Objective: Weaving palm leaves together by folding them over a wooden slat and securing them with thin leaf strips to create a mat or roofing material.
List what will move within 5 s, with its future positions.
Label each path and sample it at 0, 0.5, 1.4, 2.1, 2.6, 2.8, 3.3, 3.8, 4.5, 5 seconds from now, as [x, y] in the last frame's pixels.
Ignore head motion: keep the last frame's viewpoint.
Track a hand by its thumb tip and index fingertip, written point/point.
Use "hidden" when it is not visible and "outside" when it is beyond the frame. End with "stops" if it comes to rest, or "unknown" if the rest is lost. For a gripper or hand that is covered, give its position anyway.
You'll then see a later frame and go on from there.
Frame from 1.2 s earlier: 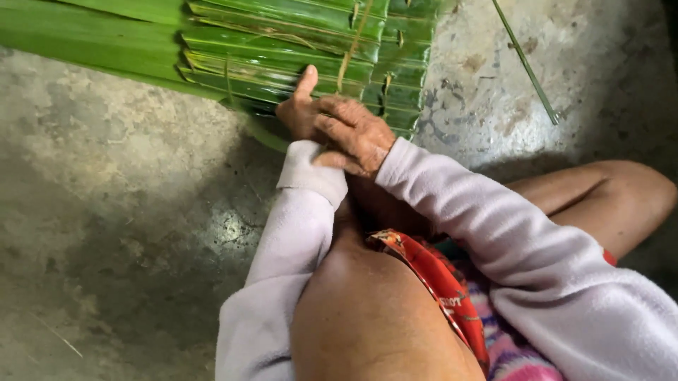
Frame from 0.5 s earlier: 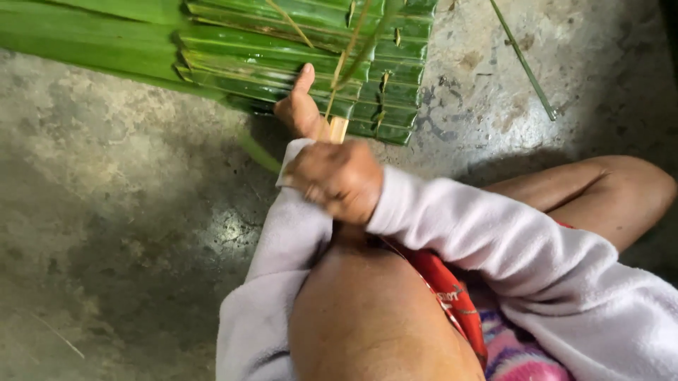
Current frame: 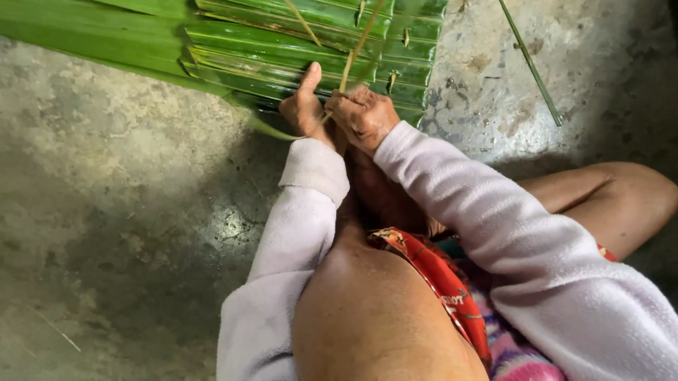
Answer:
long thin leaf strip: [302, 135] [272, 190] [258, 259] [254, 218] [288, 143] [235, 191] [328, 220] [264, 93] [279, 112] [278, 115]
left hand: [311, 72]/[316, 81] [309, 71]/[313, 81] [308, 73]/[307, 75] [307, 71]/[306, 72] [309, 70]/[315, 79] [309, 71]/[307, 70] [314, 73]/[315, 78] [311, 74]/[313, 80] [307, 73]/[310, 78] [311, 63]/[307, 71]
right hand: [336, 114]/[327, 108] [302, 204]/[286, 182] [300, 233]/[289, 208] [311, 189]/[301, 177] [334, 119]/[330, 114] [318, 167]/[312, 160] [323, 186]/[309, 166] [304, 179]/[330, 209] [309, 184]/[327, 219] [348, 155]/[309, 189]

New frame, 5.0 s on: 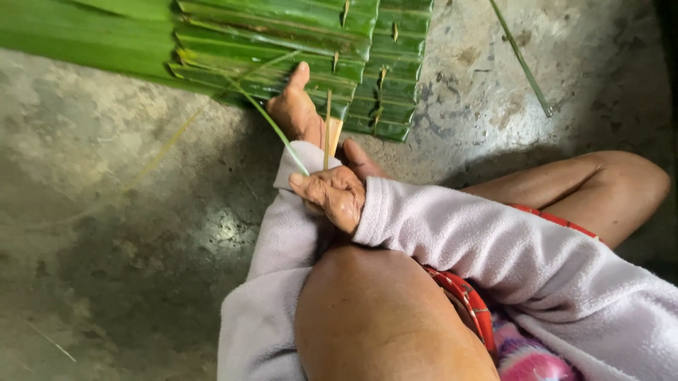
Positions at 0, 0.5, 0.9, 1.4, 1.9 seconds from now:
long thin leaf strip: [265, 116] [247, 108] [243, 104] [257, 79] [259, 97]
left hand: [297, 65]/[293, 73] [298, 58]/[282, 75] [303, 52]/[288, 67] [303, 36]/[300, 45] [307, 34]/[300, 44]
right hand: [336, 154]/[299, 189] [295, 184]/[318, 217] [297, 172]/[321, 201] [307, 149]/[325, 178] [306, 159]/[319, 184]

